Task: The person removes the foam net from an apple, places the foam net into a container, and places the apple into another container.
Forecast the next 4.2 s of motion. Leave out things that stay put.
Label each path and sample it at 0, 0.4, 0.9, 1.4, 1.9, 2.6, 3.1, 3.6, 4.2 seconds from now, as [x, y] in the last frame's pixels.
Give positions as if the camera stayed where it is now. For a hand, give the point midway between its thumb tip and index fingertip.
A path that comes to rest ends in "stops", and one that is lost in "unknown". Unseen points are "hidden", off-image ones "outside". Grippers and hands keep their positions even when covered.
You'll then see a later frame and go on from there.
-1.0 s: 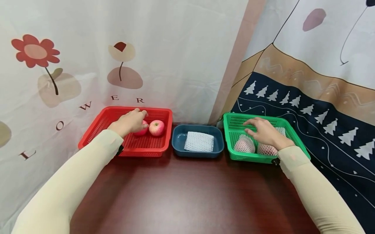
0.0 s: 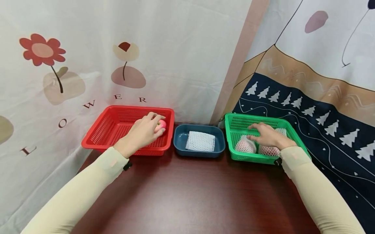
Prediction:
left hand: [159, 126] [164, 128] [175, 132] [184, 136] [196, 140] [216, 145] [227, 146] [230, 142] unknown
right hand: [243, 133] [239, 136] [236, 140] [234, 143] [234, 145] stops

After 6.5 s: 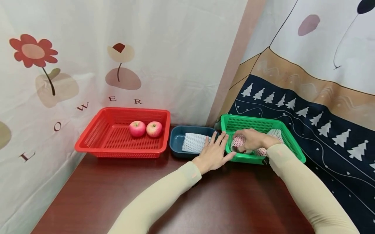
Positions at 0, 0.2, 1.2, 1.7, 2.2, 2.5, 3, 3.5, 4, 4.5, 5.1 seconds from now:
red apple: [238, 144] [239, 142] [237, 137] [232, 139] [222, 147] [217, 152] [208, 162] [200, 172] [199, 174] [197, 177] [196, 177]
white foam net: [238, 143] [239, 142] [237, 137] [232, 139] [222, 146] [217, 151] [208, 162] [200, 172] [199, 173] [197, 177] [196, 177]
right hand: [231, 145] [231, 143] [227, 137] [222, 139] [213, 147] [207, 152] [199, 163] [191, 173] [188, 173] [192, 180] [189, 178]

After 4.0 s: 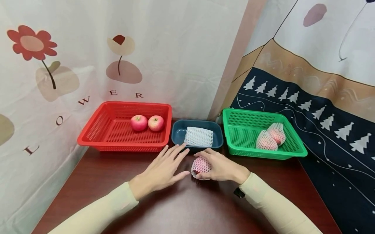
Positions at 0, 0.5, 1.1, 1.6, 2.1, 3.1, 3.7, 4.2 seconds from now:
red apple: [201, 168] [199, 171] [199, 171] [199, 169] [200, 167] [199, 163] [195, 162] [191, 162]
right hand: [190, 167] [195, 174] [191, 172] [192, 171] [194, 168] [192, 163] [188, 162] [186, 161]

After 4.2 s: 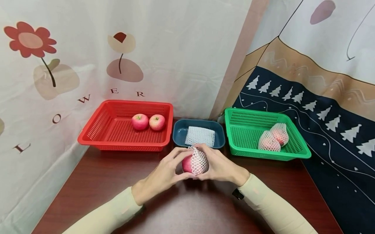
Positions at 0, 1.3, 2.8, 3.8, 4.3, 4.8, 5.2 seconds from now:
red apple: [192, 163] [185, 162] [180, 159] stops
white foam net: [199, 162] [199, 161] [207, 132] [197, 129] [196, 130] [198, 130] [201, 130]
left hand: [189, 165] [185, 164] [179, 160] stops
right hand: [187, 162] [196, 159] [206, 131] [197, 123] [192, 136] [193, 136] [196, 134]

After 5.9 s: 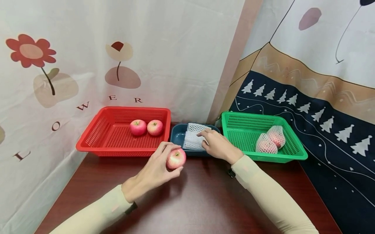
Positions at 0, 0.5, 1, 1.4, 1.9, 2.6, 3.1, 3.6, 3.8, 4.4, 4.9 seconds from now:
red apple: [176, 159] [171, 152] [166, 147] [162, 143] [154, 135] [138, 127] [130, 123] [123, 122] [123, 122] [120, 122] [120, 124]
left hand: [176, 158] [171, 152] [166, 146] [161, 141] [152, 133] [136, 125] [128, 121] [121, 121] [120, 121] stops
right hand: [195, 139] [195, 141] [196, 143] [199, 144] [204, 143] [209, 141] [213, 139] [219, 137] [222, 136] [226, 133] [231, 131]

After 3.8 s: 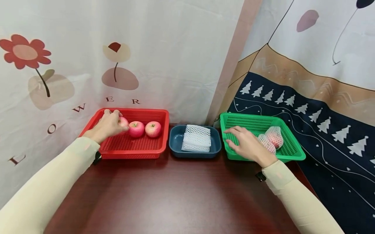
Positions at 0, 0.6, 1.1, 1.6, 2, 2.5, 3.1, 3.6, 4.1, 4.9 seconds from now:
left hand: [117, 122] [114, 122] [115, 124] [112, 125] [114, 125] [115, 119] [131, 121] [145, 128] [164, 134] [199, 147]
right hand: [221, 137] [225, 134] [230, 132] [236, 132] [241, 131] [247, 130] [251, 136] [259, 139] [260, 148] [257, 151]

